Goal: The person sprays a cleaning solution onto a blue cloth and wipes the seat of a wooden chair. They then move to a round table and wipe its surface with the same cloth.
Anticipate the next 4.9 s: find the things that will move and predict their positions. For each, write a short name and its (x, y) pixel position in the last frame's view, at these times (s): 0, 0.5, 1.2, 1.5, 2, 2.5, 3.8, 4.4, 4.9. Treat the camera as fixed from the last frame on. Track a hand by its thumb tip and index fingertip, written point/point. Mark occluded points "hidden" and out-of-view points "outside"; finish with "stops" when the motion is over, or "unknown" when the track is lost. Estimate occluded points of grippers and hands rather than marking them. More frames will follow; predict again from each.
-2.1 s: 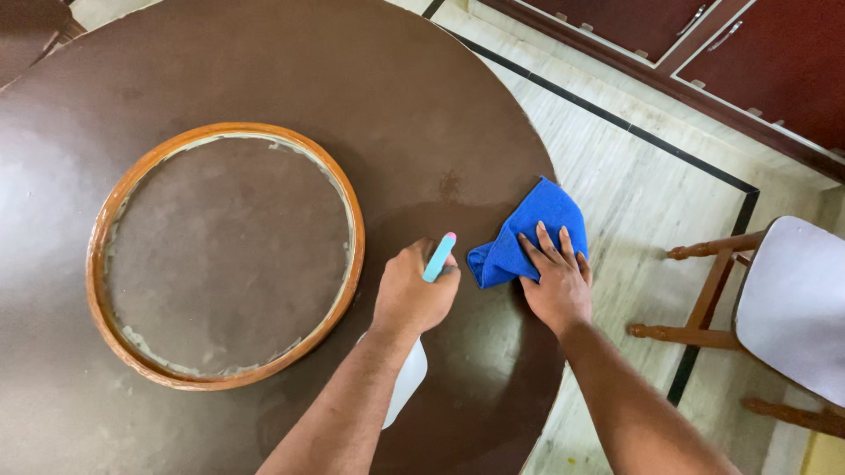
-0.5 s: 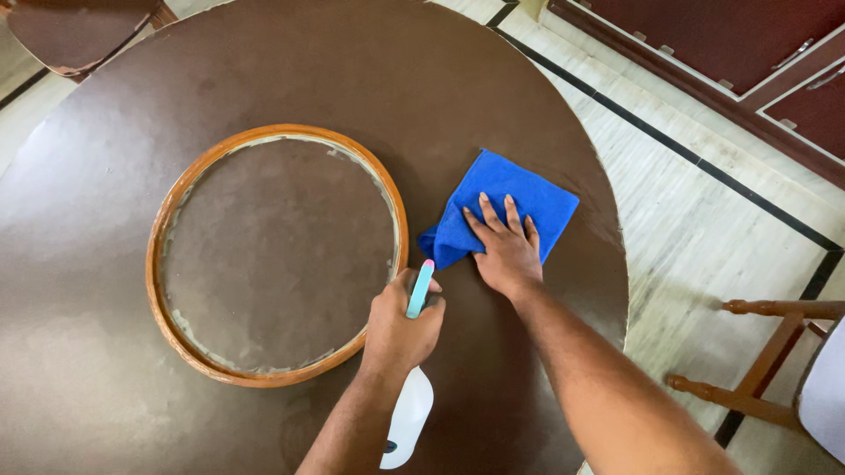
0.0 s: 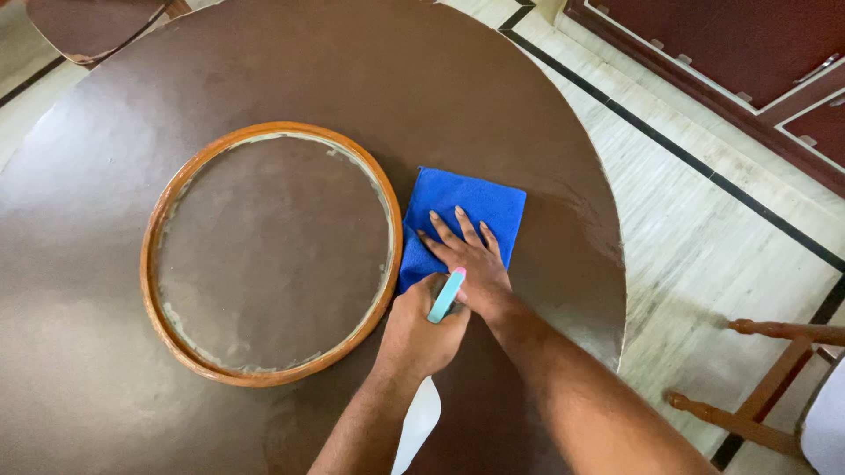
blue cloth: (462, 218) (453, 220) (464, 213) (497, 194) (553, 189) (550, 181) (487, 214) (584, 235) (528, 292)
white spray bottle with teal and pink nozzle: (425, 369) (461, 341) (441, 346) (425, 349) (401, 347) (398, 348) (415, 363) (435, 369) (457, 357)
left hand: (465, 301)/(459, 292) (520, 287)/(515, 283) (474, 277)/(470, 270) (457, 275)/(451, 274) (416, 267)/(415, 273) (418, 275)/(415, 280) (454, 296)/(449, 286) (468, 309)/(469, 300) (488, 295)/(485, 282)
right hand: (434, 276)/(421, 233) (431, 279)/(414, 237) (434, 270)/(425, 231) (476, 241)/(460, 201) (533, 230)/(528, 189) (517, 218)/(516, 178) (484, 266)/(452, 233) (559, 270)/(565, 231) (495, 357)/(479, 314)

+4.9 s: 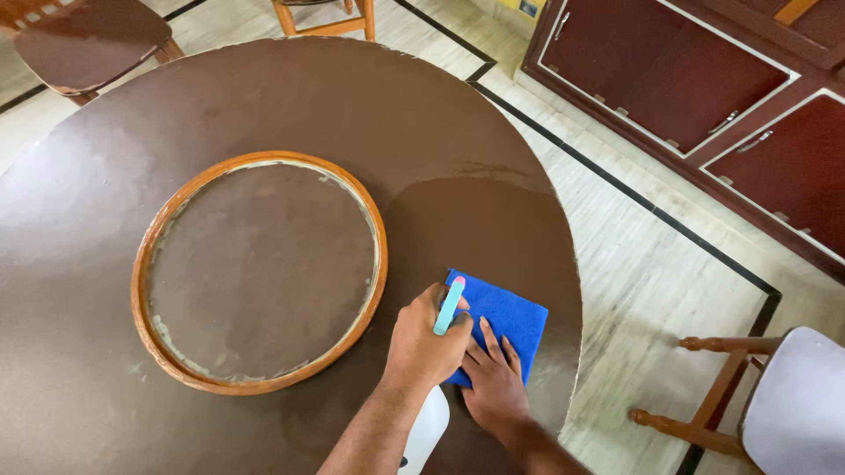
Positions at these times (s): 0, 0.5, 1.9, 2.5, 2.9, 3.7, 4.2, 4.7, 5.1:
blue cloth: (496, 323) (507, 275) (484, 206) (479, 192) (461, 179) (395, 195) (411, 225) (472, 221) (499, 201)
white spray bottle with teal and pink nozzle: (433, 377) (432, 352) (385, 336) (367, 350) (362, 352) (367, 347) (373, 355) (385, 354) (402, 340)
left hand: (461, 319)/(458, 309) (458, 285)/(455, 279) (398, 270)/(395, 270) (367, 282)/(367, 281) (367, 286)/(367, 284) (369, 283)/(371, 277) (381, 291)/(380, 282) (396, 289)/(398, 284) (410, 271)/(412, 272)
right hand: (467, 387)/(452, 346) (496, 326)/(471, 288) (488, 248)/(469, 215) (474, 232)/(459, 201) (453, 221)/(435, 189) (401, 242)/(368, 221) (417, 273)/(388, 254) (472, 258)/(446, 234) (489, 238)/(474, 211)

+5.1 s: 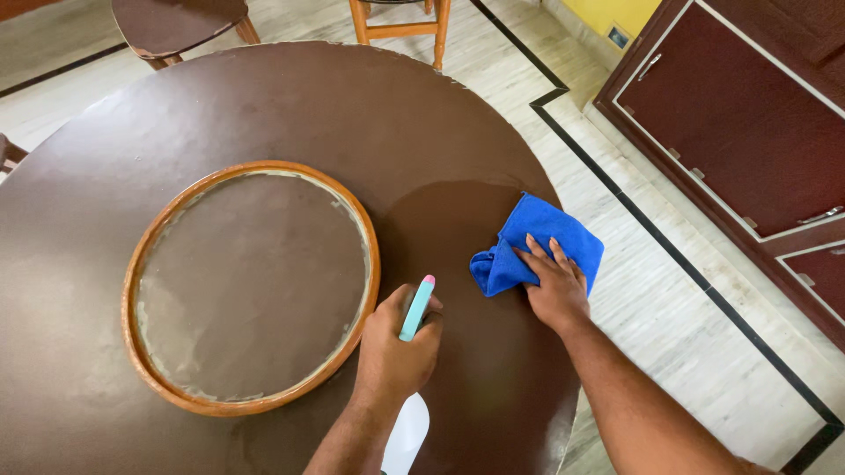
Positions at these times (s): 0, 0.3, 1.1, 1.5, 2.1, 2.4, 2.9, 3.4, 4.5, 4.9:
blue cloth: (541, 244) (544, 220) (539, 203) (536, 201) (540, 190) (536, 177) (508, 158) (446, 170) (474, 231) (507, 230)
white spray bottle with teal and pink nozzle: (408, 381) (452, 354) (502, 320) (485, 332) (454, 344) (449, 346) (449, 339) (447, 340) (460, 363) (461, 366)
left hand: (433, 311)/(434, 310) (470, 290)/(470, 284) (514, 260)/(510, 258) (488, 267)/(485, 268) (446, 280)/(445, 278) (444, 284)/(442, 284) (448, 279)/(445, 274) (448, 283)/(446, 281) (465, 294)/(461, 287) (469, 292)/(460, 280)
right hand: (522, 280)/(513, 249) (534, 256)/(525, 226) (547, 243)/(528, 212) (542, 239)/(524, 210) (546, 229)/(527, 198) (543, 213)/(522, 184) (502, 201)/(477, 171) (451, 215)/(415, 189) (481, 291)/(446, 262) (518, 277)/(475, 249)

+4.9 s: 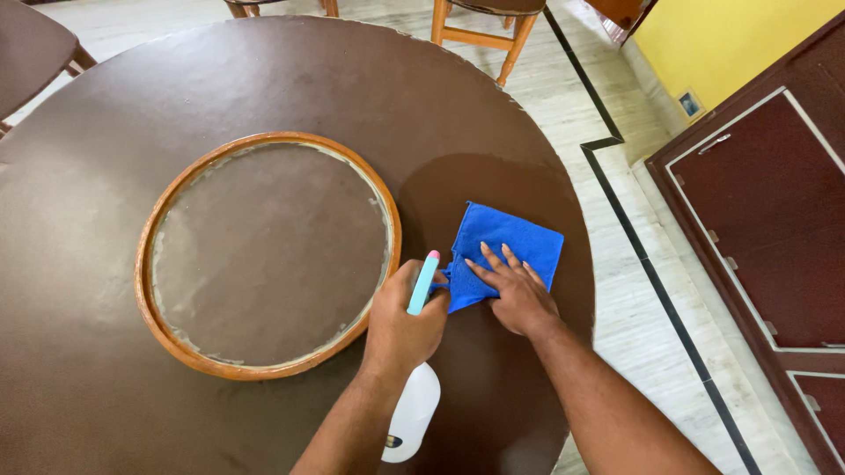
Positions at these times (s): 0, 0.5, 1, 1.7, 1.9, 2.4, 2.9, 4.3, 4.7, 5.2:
blue cloth: (502, 252) (530, 246) (536, 232) (540, 220) (536, 227) (537, 225) (541, 193) (436, 170) (411, 179) (461, 157)
white spray bottle with teal and pink nozzle: (413, 358) (433, 350) (487, 346) (499, 319) (483, 299) (475, 254) (488, 237) (462, 237) stops
left hand: (441, 292)/(437, 279) (456, 285)/(451, 277) (497, 274)/(492, 269) (521, 260)/(510, 239) (502, 258)/(491, 238) (481, 219)/(463, 209) (485, 210)/(471, 198) (465, 217)/(442, 200) stops
right hand: (499, 299)/(467, 261) (533, 290)/(498, 256) (542, 274)/(510, 244) (529, 268)/(510, 231) (528, 273)/(507, 237) (528, 270)/(512, 232) (541, 240)/(523, 202) (435, 218)/(409, 185) (419, 235)/(388, 205) (468, 199)/(438, 174)

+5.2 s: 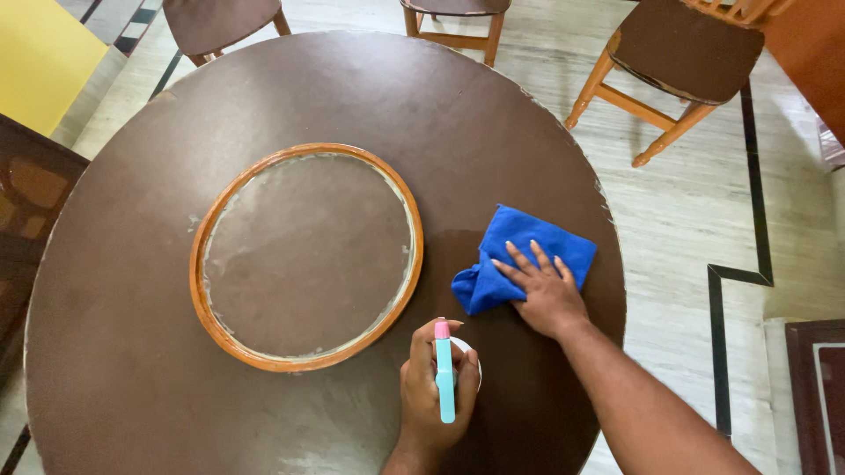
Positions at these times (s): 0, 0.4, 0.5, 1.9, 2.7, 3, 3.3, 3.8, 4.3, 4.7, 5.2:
blue cloth: (526, 256) (578, 268) (580, 274) (588, 279) (586, 280) (580, 274) (545, 253) (488, 235) (481, 250) (525, 255) (579, 238)
white spray bottle with teal and pink nozzle: (450, 369) (453, 373) (454, 361) (485, 353) (445, 305) (443, 306) (437, 301) (433, 297) (433, 290) (440, 295) (457, 284)
left hand: (469, 353)/(455, 325) (472, 351)/(461, 325) (476, 345)/(469, 324) (545, 329)/(532, 309) (454, 273)/(451, 256) (456, 279)/(450, 257) (449, 278)/(440, 251) (446, 277)/(433, 249) (445, 271)/(430, 244) (449, 272)/(435, 247) (462, 259)/(448, 235)
right hand: (513, 301)/(494, 262) (552, 303)/(552, 263) (550, 309)/(554, 270) (551, 314)/(557, 277) (552, 316)/(558, 276) (544, 306)/(549, 268) (510, 289)/(513, 249) (454, 282)/(447, 241) (460, 296)/(449, 271) (512, 302)/(496, 265) (563, 280)/(554, 243)

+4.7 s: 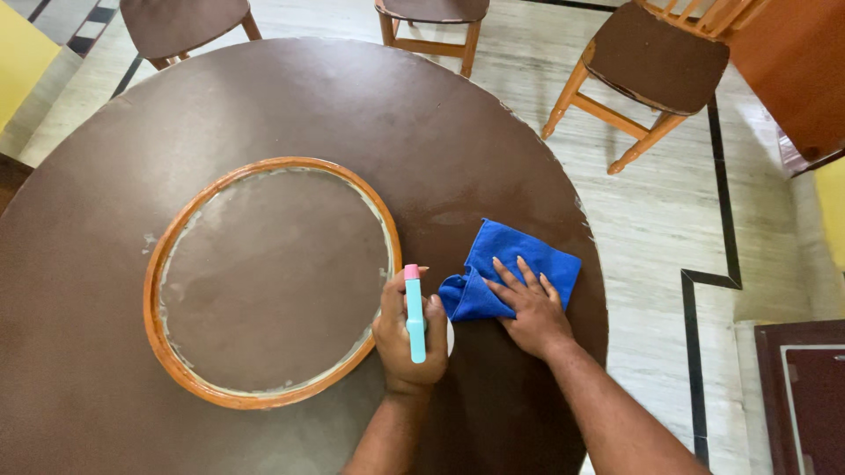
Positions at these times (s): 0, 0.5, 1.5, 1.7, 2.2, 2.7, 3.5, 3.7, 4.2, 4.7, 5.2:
blue cloth: (511, 269) (566, 252) (520, 231) (496, 234) (473, 237) (484, 250) (565, 197) (569, 187) (542, 179) (479, 193) (465, 225)
white spray bottle with teal and pink nozzle: (421, 321) (440, 308) (466, 314) (464, 317) (462, 310) (474, 298) (476, 288) (476, 282) (482, 277) (475, 292) (475, 306)
left hand: (432, 297)/(417, 269) (445, 282)/(431, 256) (471, 292)/(455, 264) (468, 293)/(450, 263) (469, 289)/(445, 258) (481, 280)/(458, 255) (481, 266)/(463, 239) (481, 261)/(462, 234) (487, 257)/(468, 231) (483, 273)/(463, 249) (486, 284)/(459, 260)
right hand: (498, 318)/(482, 280) (549, 294)/(541, 257) (504, 274)/(488, 238) (482, 279)/(464, 242) (452, 290)/(433, 256) (485, 303)/(464, 280) (558, 236)/(546, 206) (559, 222)/(552, 191) (524, 210)/(512, 178) (471, 234)/(447, 205) (467, 276)/(443, 257)

